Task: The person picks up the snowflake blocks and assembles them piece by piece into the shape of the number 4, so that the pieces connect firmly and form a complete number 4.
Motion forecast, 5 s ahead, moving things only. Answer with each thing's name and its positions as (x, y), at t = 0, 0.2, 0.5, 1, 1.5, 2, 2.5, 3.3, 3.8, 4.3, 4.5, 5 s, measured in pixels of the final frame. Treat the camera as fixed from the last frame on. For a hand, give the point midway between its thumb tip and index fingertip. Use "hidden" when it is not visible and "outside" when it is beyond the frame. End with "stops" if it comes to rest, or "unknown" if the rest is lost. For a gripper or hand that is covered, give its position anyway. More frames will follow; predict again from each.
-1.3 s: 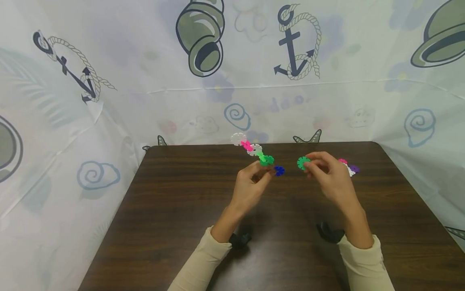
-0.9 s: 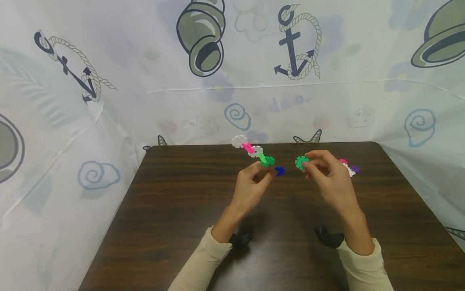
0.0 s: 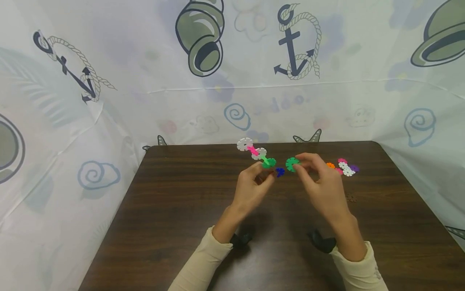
green snowflake block: (292, 165) (288, 166) (286, 167) (283, 167) stops
right hand: (289, 163) (286, 165) (282, 166) (280, 168) (278, 167) (287, 161) (322, 149) (348, 158) (356, 179) (353, 193) (351, 194) (347, 195)

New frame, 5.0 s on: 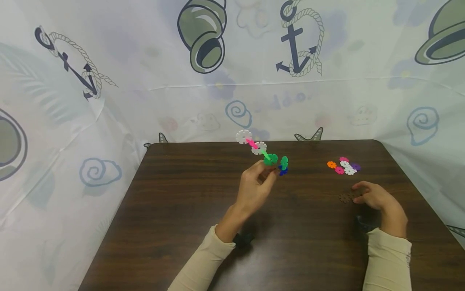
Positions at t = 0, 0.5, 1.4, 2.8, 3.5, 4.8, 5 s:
multicolored snowflake block assembly: (270, 159) (271, 160) (271, 159) (272, 160) (275, 161) stops
green snowflake block: (284, 162) (285, 163) (284, 163) (286, 163) (288, 165) (290, 170) (288, 170)
brown snowflake block: (352, 196) (351, 192) (346, 163) (327, 152) (313, 153) (293, 161) (291, 161)
right hand: (349, 193) (350, 190) (343, 159) (323, 151) (310, 154) (292, 162) (290, 161)

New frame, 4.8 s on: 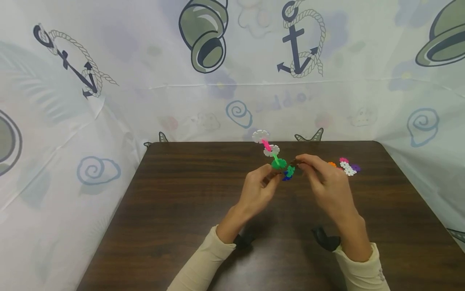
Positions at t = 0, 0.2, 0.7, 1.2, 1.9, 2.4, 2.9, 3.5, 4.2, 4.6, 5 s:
right hand: (292, 163) (290, 161) (287, 162) (287, 161) (288, 158) (317, 149) (334, 149) (343, 160) (346, 184) (344, 193) (339, 196)

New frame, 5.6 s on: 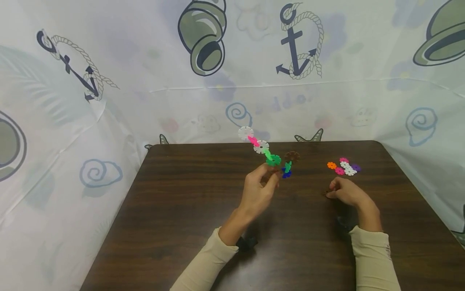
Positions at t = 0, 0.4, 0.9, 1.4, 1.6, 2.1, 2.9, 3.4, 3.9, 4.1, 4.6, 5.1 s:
multicolored snowflake block assembly: (273, 160) (271, 162) (271, 162) (271, 161) (271, 161) (271, 161) (272, 162) (274, 163) (279, 167) stops
green snowflake block: (288, 167) (286, 168) (286, 168) (286, 168) (286, 168) (285, 168) (286, 167) (289, 170) (292, 173) (293, 175) (294, 175) (290, 173)
brown snowflake block: (291, 157) (290, 159) (290, 159) (289, 158) (289, 158) (289, 158) (290, 157) (293, 160) (298, 164) (299, 167) (301, 167) (296, 167)
brown snowflake block: (326, 193) (292, 187) (292, 187) (292, 187) (291, 190) (295, 172) (318, 151) (318, 150) (309, 154) (306, 156) (307, 157) (302, 159)
right hand: (323, 193) (315, 194) (294, 186) (285, 188) (287, 189) (294, 172) (315, 151) (318, 151) (310, 154) (307, 156) (308, 158) (301, 158)

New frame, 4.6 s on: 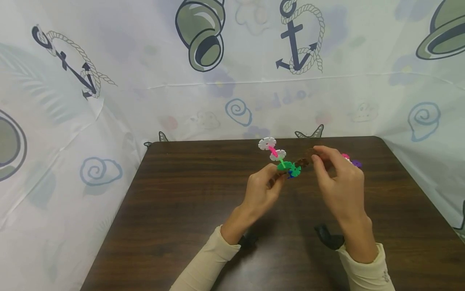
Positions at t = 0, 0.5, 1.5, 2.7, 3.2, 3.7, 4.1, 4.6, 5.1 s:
multicolored snowflake block assembly: (285, 167) (283, 164) (274, 167) (263, 166) stops
green snowflake block: (295, 171) (291, 169) (288, 172) (281, 171) stops
brown snowflake block: (302, 163) (297, 163) (290, 165) (282, 164) stops
brown snowflake block: (309, 154) (304, 156) (296, 158) (285, 155) stops
left hand: (279, 175) (276, 171) (280, 169) (272, 165) stops
right hand: (309, 154) (302, 154) (292, 158) (364, 170) (354, 173) (349, 167) (349, 170) (350, 174) (342, 163)

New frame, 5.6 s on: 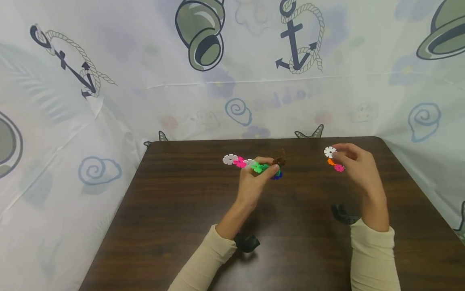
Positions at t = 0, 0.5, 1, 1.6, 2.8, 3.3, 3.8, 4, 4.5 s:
brown snowflake block: (280, 162) (280, 165) (280, 167) stops
brown snowflake block: (282, 154) (282, 157) (282, 159) stops
white snowflake block: (331, 152) (318, 149) (306, 150) (294, 154) (289, 156) (284, 153) stops
right hand: (327, 150) (314, 147) (303, 147) (292, 152) (285, 152) (309, 144) (344, 161) (349, 169) (349, 176)

